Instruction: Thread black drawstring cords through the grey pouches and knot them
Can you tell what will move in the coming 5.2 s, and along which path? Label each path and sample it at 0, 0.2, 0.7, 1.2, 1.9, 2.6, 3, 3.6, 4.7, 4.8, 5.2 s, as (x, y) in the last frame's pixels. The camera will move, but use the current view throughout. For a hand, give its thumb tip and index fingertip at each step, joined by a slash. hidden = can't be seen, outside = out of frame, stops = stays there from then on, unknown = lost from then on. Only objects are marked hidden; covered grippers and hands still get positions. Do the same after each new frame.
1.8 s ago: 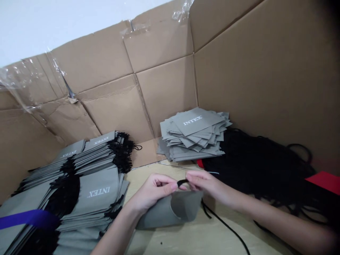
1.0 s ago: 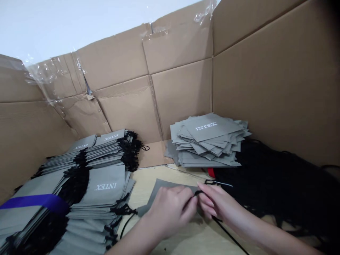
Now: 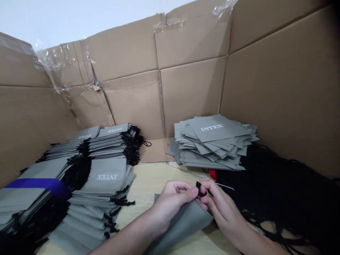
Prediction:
grey INTEX pouch: (183, 225) (183, 230) (179, 238) (168, 231) (189, 217) (192, 219) (193, 221) (180, 190) (192, 218) (193, 219) (194, 220)
black drawstring cord: (200, 188) (201, 191) (200, 204) (195, 204) (201, 203) (201, 207) (202, 206) (200, 199) (197, 195) (198, 195) (199, 190)
left hand: (201, 189)/(201, 195) (203, 195)/(199, 195) (204, 212)/(197, 194) (200, 211)/(195, 199) (201, 204)/(199, 202) (201, 208)/(202, 209) (199, 207)/(199, 204) (192, 200)/(200, 200) (196, 195)/(197, 203) (196, 196)/(202, 203) (192, 195)/(201, 193)
right hand: (201, 192)/(202, 197) (203, 192)/(203, 198) (205, 209)/(197, 217) (199, 208)/(196, 212) (203, 198)/(201, 199) (200, 203)/(202, 206) (205, 202)/(204, 205) (201, 194)/(201, 196) (201, 191)/(201, 200) (201, 189)/(202, 200) (204, 182)/(208, 198)

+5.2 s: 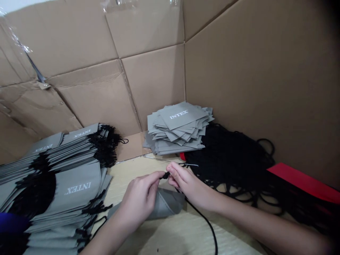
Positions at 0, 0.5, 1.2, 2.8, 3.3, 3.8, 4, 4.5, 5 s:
grey INTEX pouch: (162, 203) (162, 209) (166, 211) (154, 199) (140, 199) (119, 219) (119, 233) (128, 231) (133, 227)
black drawstring cord: (166, 175) (165, 175) (168, 178) (162, 171) (152, 161) (142, 160) (143, 167) (151, 170) (151, 175)
left hand: (159, 182)/(169, 177) (162, 180)/(168, 178) (164, 182)/(169, 181) (160, 175)/(160, 183) (148, 163)/(149, 174) (140, 161)/(141, 176) (141, 166)/(141, 182) (149, 168)/(152, 173) (149, 172)/(147, 181)
right hand: (168, 166)/(173, 180) (172, 167)/(170, 177) (172, 169)/(178, 176) (171, 164)/(181, 178) unknown

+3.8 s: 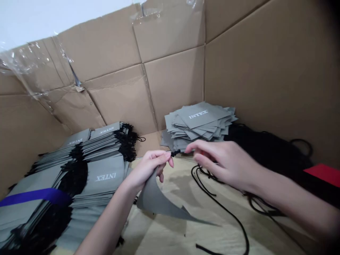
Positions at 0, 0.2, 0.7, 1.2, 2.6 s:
grey INTEX pouch: (158, 200) (160, 211) (164, 214) (168, 210) (176, 188)
black drawstring cord: (174, 153) (175, 159) (180, 164) (181, 168) (186, 167)
left hand: (173, 153)/(173, 167) (174, 157)/(174, 172) (179, 161)/(181, 166) (179, 164)/(176, 173) (184, 170)/(175, 179)
right hand: (188, 160)/(185, 154) (176, 160)/(178, 164) (178, 163)/(183, 170) (182, 164)/(186, 171) (186, 161)/(203, 169)

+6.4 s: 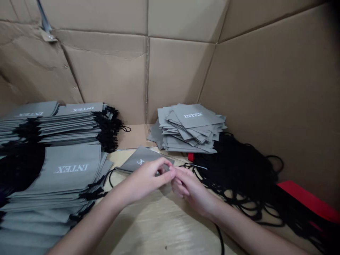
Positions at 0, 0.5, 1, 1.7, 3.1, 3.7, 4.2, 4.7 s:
grey INTEX pouch: (143, 163) (145, 158) (147, 159) (144, 159) (135, 209) (151, 221) (148, 225) (146, 217)
black drawstring cord: (174, 165) (172, 166) (171, 172) (169, 180) hidden (168, 174) (171, 168) (167, 170)
left hand: (174, 171)/(174, 169) (168, 168)/(166, 172) (172, 174)/(166, 178) (162, 179)/(161, 182) (143, 142)/(153, 148) (170, 181)/(163, 178) (165, 176)/(159, 178) (162, 171)/(156, 176)
right hand: (171, 166)/(177, 181) (181, 156)/(176, 173) (175, 166)/(180, 185) (164, 183)/(163, 184) (161, 186)/(168, 196) (168, 172)/(176, 183) (175, 161)/(180, 169) (173, 162)/(172, 172)

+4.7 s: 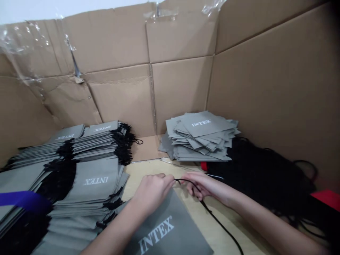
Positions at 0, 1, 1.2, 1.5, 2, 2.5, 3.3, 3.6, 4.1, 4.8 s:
grey INTEX pouch: (162, 229) (162, 229) (161, 228) (170, 228) (171, 223) (174, 223) (161, 224) (162, 225) (159, 229) (186, 234)
black drawstring cord: (180, 181) (182, 182) (183, 182) (186, 179) (187, 176) (188, 179) (187, 177) (187, 178) (187, 180) (192, 188)
left hand: (174, 182)/(170, 187) (172, 185)/(173, 190) (172, 184)/(174, 190) (167, 188)/(165, 191) (142, 196)/(142, 192) (144, 192)/(134, 198) (130, 188)/(125, 200) (128, 190)/(124, 202) (124, 195)/(119, 209) (176, 200)/(173, 193)
right hand: (184, 173)/(185, 183) (196, 178)/(194, 179) (197, 177)/(195, 180) (198, 176)/(195, 177) (196, 173)/(194, 174) (194, 172)/(193, 176) (200, 174)/(195, 175) (200, 173)/(196, 176) (202, 173)/(197, 177) (199, 174)/(189, 173)

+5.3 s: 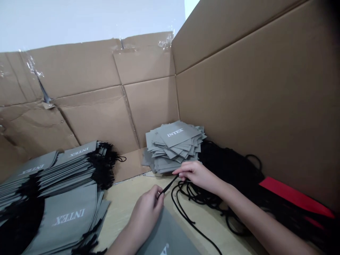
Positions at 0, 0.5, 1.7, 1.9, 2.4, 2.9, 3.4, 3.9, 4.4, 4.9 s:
grey INTEX pouch: (166, 241) (155, 243) (160, 229) (158, 226) (162, 221) (167, 218) (159, 226) (154, 237) (163, 231) (165, 237)
black drawstring cord: (169, 186) (167, 188) (163, 191) (161, 183) (162, 184) (163, 185) (163, 194) (162, 210) (159, 195) (160, 198)
left hand: (163, 194)/(165, 197) (159, 193)/(159, 199) (161, 198)/(162, 206) (157, 187)/(156, 199) (157, 184)/(155, 200) (162, 189)/(160, 195) (161, 209)/(156, 200) (165, 215)/(163, 201) (163, 193)/(160, 192) (162, 195)/(158, 197)
right hand: (181, 172)/(172, 175) (184, 178)/(174, 182) (168, 181)/(173, 194) (158, 191)/(158, 195) (158, 200)/(160, 195) (162, 195)/(167, 198) (167, 201)/(166, 202) (165, 202)/(166, 208) (159, 190)/(162, 191) (161, 193)/(163, 194)

